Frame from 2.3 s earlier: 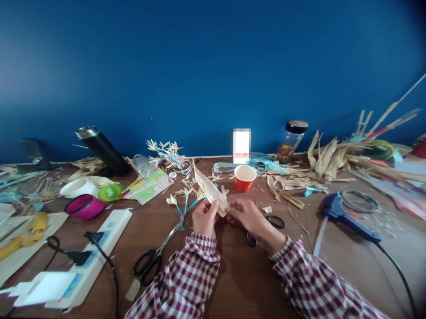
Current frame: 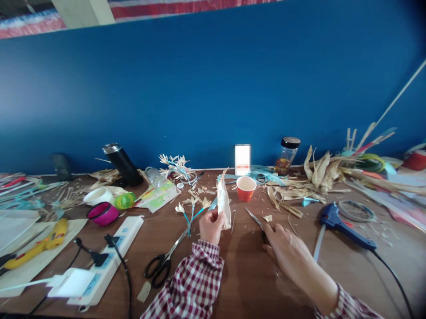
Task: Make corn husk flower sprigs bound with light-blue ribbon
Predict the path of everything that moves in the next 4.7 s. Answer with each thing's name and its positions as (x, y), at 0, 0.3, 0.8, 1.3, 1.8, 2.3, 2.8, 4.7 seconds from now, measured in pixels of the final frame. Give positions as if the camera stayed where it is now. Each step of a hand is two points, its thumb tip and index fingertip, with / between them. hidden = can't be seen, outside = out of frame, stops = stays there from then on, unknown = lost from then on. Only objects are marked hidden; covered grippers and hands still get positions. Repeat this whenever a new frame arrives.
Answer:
black-handled scissors: (260, 227) (261, 233) (259, 244) (274, 242) (270, 247) (268, 246) (267, 245) (261, 263)
pale corn husk piece: (224, 203) (222, 202) (226, 207) (230, 211) (241, 223) (240, 225) (239, 225) (224, 212)
left hand: (225, 212)/(223, 215) (223, 211)/(221, 215) (226, 215)/(221, 219) (231, 219)/(226, 221) (241, 230)/(235, 231) (239, 231)/(235, 233) (238, 229)/(234, 232) (224, 208)/(219, 207)
right hand: (271, 242)/(265, 234) (272, 236)/(265, 231) (260, 252)/(251, 238) (269, 247)/(263, 235) (268, 259)/(267, 256) (267, 258)/(266, 257) (263, 254)/(265, 258) (272, 265)/(259, 250)

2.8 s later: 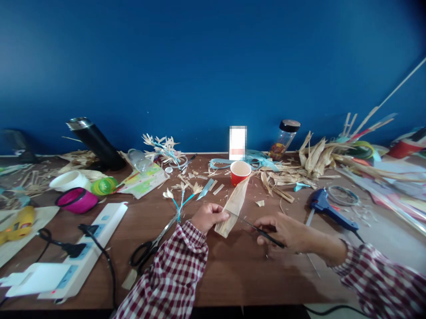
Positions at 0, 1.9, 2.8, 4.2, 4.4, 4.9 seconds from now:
black-handled scissors: (260, 231) (252, 247) (244, 245) stops
pale corn husk piece: (232, 211) (216, 198) (239, 220) (254, 202) (252, 203) (246, 208)
left hand: (230, 216)/(226, 218) (216, 194)/(210, 193) (237, 212)/(234, 208) (253, 201)/(245, 207) (253, 201)/(248, 209) (247, 202)/(244, 208)
right hand: (256, 241)/(256, 243) (264, 250)/(251, 236) (239, 217)/(238, 215) (263, 194)/(259, 200) (261, 195)/(258, 201) (254, 200)/(252, 205)

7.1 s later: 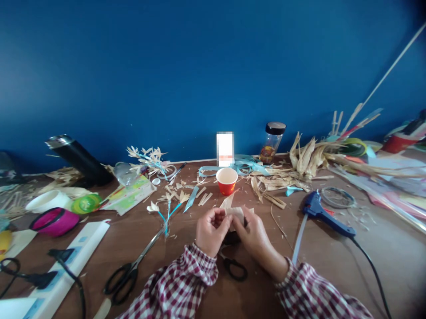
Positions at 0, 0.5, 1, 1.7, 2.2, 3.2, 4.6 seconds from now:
pale corn husk piece: (234, 216) (234, 218) (237, 216) (239, 223) (238, 225) (244, 246) (229, 208)
left hand: (232, 215)/(229, 213) (229, 214)/(228, 218) (227, 210)/(227, 215) (228, 214)/(228, 231) (229, 216)/(225, 236) (240, 254)/(234, 240) (229, 213)/(225, 215)
right hand: (233, 215)/(237, 222) (231, 218)/(235, 225) (234, 213)/(235, 220) (239, 210)/(240, 219) (243, 208)/(240, 217) (233, 222)/(228, 226) (237, 209)/(239, 212)

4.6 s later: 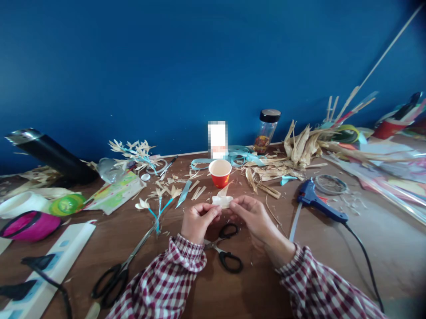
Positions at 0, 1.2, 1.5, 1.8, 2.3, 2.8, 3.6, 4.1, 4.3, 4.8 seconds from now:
pale corn husk piece: (222, 202) (226, 203) (225, 203) (224, 205) (220, 208) (218, 204) (219, 205) (220, 205) (222, 205) (218, 209)
left hand: (222, 207)/(219, 209) (222, 206)/(215, 196) (225, 206)/(219, 198) (227, 209)/(219, 199) (228, 212)/(221, 201) (223, 208)/(217, 198) (223, 208)/(217, 195) (227, 209)/(220, 198) (226, 209)/(220, 198) (226, 214)/(222, 202)
right hand: (231, 202)/(233, 205) (232, 200)/(244, 204) (231, 203)/(242, 205) (229, 203)/(241, 205) (229, 207)/(238, 209) (226, 208)/(231, 200) (227, 207)/(228, 209) (228, 204)/(232, 209) (230, 201)/(234, 207) (226, 207)/(229, 211)

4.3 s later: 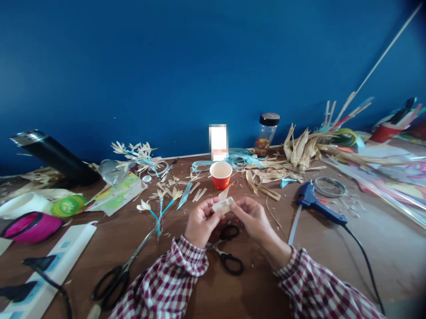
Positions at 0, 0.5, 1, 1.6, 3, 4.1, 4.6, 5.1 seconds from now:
black-handled scissors: (224, 251) (224, 251) (224, 251) (224, 251) (222, 247) (227, 237) (233, 223) (220, 228)
pale corn husk piece: (223, 206) (219, 211) (224, 208) (220, 214) (199, 192) (173, 186) (167, 187) (188, 192)
left hand: (227, 210)/(221, 200) (227, 215)/(223, 204) (229, 215)/(226, 201) (230, 215)/(228, 210) (205, 196)/(205, 197) (179, 189)/(177, 190) (177, 188)/(176, 188) (194, 194)/(193, 195)
right hand: (231, 203)/(235, 209) (227, 208)/(230, 213) (233, 204)/(235, 208) (230, 208)/(230, 213) (233, 249)/(221, 240) (237, 239)/(219, 231) (239, 229)/(223, 222) (227, 231)/(213, 234)

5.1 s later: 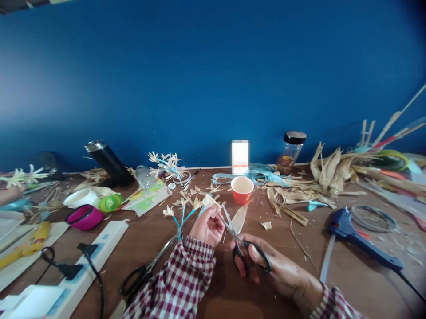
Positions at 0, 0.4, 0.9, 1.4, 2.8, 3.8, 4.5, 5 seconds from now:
black-handled scissors: (242, 245) (244, 242) (244, 243) (246, 241) stops
right hand: (251, 249)/(235, 250) (259, 246)/(236, 249) (257, 246)/(236, 251) (260, 245)/(237, 248) (262, 246)/(239, 249) (260, 236)/(240, 240) (255, 238)/(240, 241) (251, 241)/(241, 244)

